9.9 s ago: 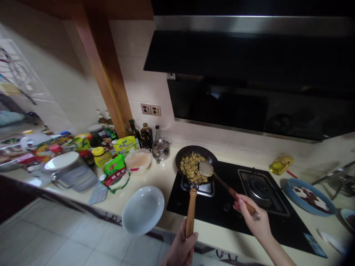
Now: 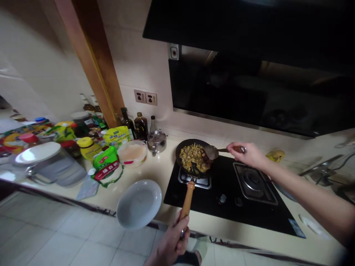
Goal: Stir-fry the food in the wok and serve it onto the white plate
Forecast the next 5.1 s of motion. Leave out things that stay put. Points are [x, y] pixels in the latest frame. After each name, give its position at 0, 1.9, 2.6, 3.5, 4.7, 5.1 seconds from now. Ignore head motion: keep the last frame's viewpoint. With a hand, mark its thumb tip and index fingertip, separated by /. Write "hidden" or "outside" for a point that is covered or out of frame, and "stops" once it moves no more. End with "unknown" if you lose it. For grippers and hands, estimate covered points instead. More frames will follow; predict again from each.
metal spatula with wooden handle: [224, 151] [219, 155] [213, 178] [209, 158] [217, 152] [212, 149]
right hand: [228, 149]/[226, 149] [226, 147]/[223, 151] [217, 188]/[209, 188] [213, 161]/[208, 159] [226, 152]/[222, 152] [214, 140]/[214, 144]

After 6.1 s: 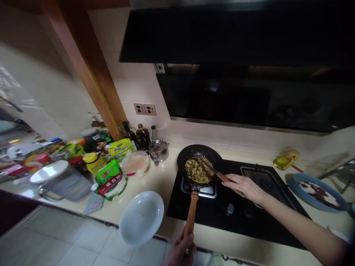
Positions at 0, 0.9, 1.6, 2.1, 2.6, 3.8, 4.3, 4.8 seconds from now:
metal spatula with wooden handle: [216, 173] [218, 184] stops
left hand: [193, 234]/[193, 236] [181, 242]/[181, 244] [173, 265]/outside [200, 262]/outside [209, 260]/[209, 262] [137, 244]/[133, 243] [140, 241]/[136, 231] [136, 247]/[132, 237]
right hand: [230, 186]/[221, 185] [207, 265]/[203, 264] outside unknown

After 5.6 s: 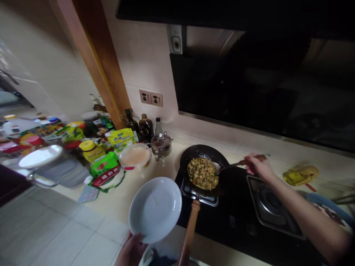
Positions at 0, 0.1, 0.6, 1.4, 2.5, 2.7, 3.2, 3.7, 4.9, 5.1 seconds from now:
metal spatula with wooden handle: [237, 164] [231, 173] [227, 176] [242, 180] [221, 181] [227, 181] [242, 171] [241, 189] [236, 172] [221, 182]
white plate: [155, 209] [154, 209] [158, 186] [202, 162] [166, 176] [168, 176] [181, 171] [202, 167] [156, 183] [157, 182]
stir-fried food: [202, 173] [200, 173] [198, 169] [204, 161] [167, 177] [168, 177] [180, 171] [199, 165] [159, 180] [161, 180]
left hand: [142, 233]/[140, 219] [140, 231]/[140, 218] [144, 204]/[143, 194] [196, 169]/[191, 163] [158, 192]/[154, 184] [159, 193]/[155, 183] [175, 181]/[169, 174] [193, 179]/[189, 171] [147, 203]/[143, 193] [148, 203]/[145, 191]
right hand: [244, 157]/[243, 160] [244, 169]/[242, 169] [240, 179]/[239, 178] [260, 189]/[256, 183] [233, 184]/[231, 183] [237, 183]/[236, 181] [263, 174]/[259, 172] [254, 212]/[251, 201] [240, 163]/[241, 167] [235, 179]/[232, 180]

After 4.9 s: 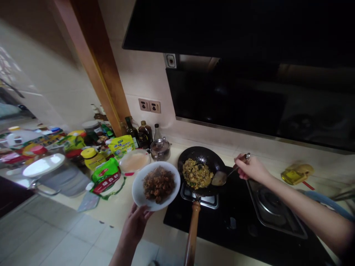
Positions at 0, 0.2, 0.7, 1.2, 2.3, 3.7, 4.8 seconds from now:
metal spatula with wooden handle: [232, 171] [219, 182] [225, 182] [251, 175] [249, 176] [236, 178] [251, 179]
white plate: [156, 186] [158, 185] [170, 183] [196, 169] [195, 171] [174, 182] [202, 175]
stir-fried food: [159, 185] [160, 185] [172, 182] [196, 170] [195, 171] [174, 181] [202, 173]
left hand: [148, 206]/[144, 197] [149, 205]/[145, 195] [161, 199]/[157, 189] [190, 180]/[185, 172] [187, 183]/[183, 176] [165, 196]/[161, 188] [192, 186]/[189, 176]
right hand: [234, 162]/[236, 166] [231, 178]/[230, 179] [239, 185]/[236, 184] [273, 179]/[266, 177] [263, 192]/[260, 182] [254, 182]/[250, 180] [273, 197]/[267, 187]

